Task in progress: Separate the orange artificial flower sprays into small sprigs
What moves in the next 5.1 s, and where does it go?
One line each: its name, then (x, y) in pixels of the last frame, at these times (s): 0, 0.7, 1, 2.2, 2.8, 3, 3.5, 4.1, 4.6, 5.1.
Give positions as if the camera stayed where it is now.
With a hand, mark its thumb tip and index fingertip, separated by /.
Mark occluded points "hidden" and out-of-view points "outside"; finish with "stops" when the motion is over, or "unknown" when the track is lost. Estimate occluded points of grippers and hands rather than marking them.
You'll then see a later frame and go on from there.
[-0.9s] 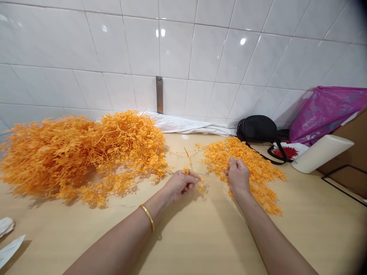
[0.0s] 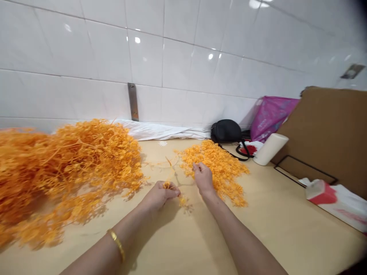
orange flower spray: (177, 188) (170, 184) (169, 182) (170, 181) (174, 187) (175, 188) (169, 183) (166, 179) (170, 181) (167, 192)
left hand: (183, 191)/(179, 194) (175, 183)/(172, 185) (177, 178)/(173, 181) (164, 168)/(177, 172) (175, 181)/(173, 181) (178, 183)/(175, 184) (173, 178)/(170, 180) (170, 174)/(164, 179) (175, 177)/(172, 182) (173, 177)/(170, 183)
right hand: (192, 166)/(193, 174) (177, 179)/(178, 187) (179, 171)/(183, 183) (175, 180)/(172, 173) (176, 175)/(176, 181) (175, 177)/(175, 182) (201, 160)/(202, 163) (171, 184)/(173, 173) (175, 176)/(171, 178) (199, 160)/(197, 166)

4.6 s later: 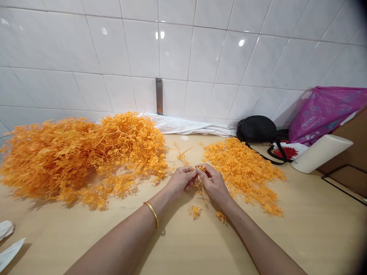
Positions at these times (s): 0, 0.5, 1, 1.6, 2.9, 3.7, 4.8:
orange flower spray: (195, 174) (192, 183) (194, 180) (200, 180) (187, 177) (188, 185) (198, 193)
left hand: (200, 171)/(197, 176) (198, 170)/(194, 176) (194, 166)/(191, 172) (201, 179)/(198, 182) (184, 159)/(187, 162) (183, 164)/(184, 157) (203, 166)/(203, 165)
right hand: (200, 170)/(196, 172) (227, 156)/(223, 163) (198, 174)/(197, 175) (201, 172)/(201, 175) (196, 183)/(190, 184) (220, 195)/(213, 188) (192, 194)/(192, 197)

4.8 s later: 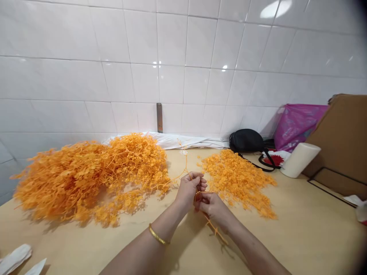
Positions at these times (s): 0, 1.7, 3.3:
orange flower spray: (201, 206) outside hidden
left hand: (203, 179)/(203, 177) (204, 230)/(200, 223) (169, 213)/(172, 220)
right hand: (196, 205)/(196, 208) outside unknown

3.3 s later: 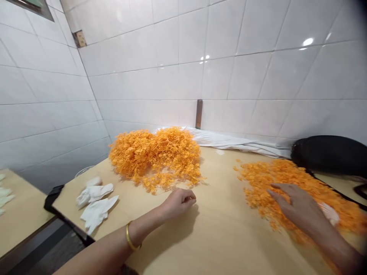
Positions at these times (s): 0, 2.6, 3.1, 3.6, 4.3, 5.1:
bushy orange flower spray: hidden hidden hidden hidden (177, 181) (212, 201)

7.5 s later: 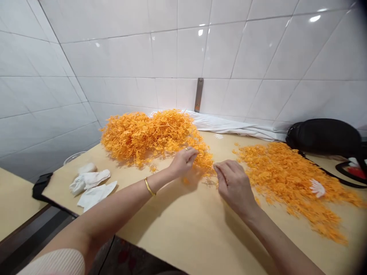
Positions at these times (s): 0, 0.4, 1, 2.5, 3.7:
bushy orange flower spray: (217, 176) (225, 185) (208, 169) (249, 160) (264, 153)
left hand: (196, 157)/(200, 158) (189, 157)/(185, 163) (194, 152)/(200, 151) (186, 149)/(189, 147) (202, 163)/(201, 163)
right hand: (218, 171)/(211, 171) (203, 195)/(196, 195) (201, 175)/(197, 168) (255, 143)/(255, 145) (284, 129)/(279, 137)

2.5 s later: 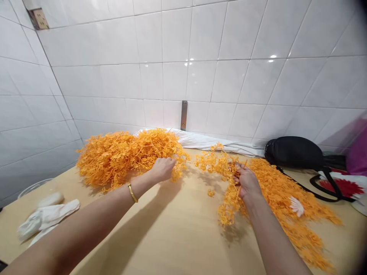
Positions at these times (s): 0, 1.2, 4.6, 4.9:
bushy orange flower spray: (228, 180) (240, 174) outside (318, 157)
left hand: (168, 169)/(172, 167) (185, 184)/(186, 184) (217, 263)/outside (240, 185)/(240, 186)
right hand: (232, 162)/(233, 164) (253, 150)/(251, 157) outside (345, 140)/(326, 139)

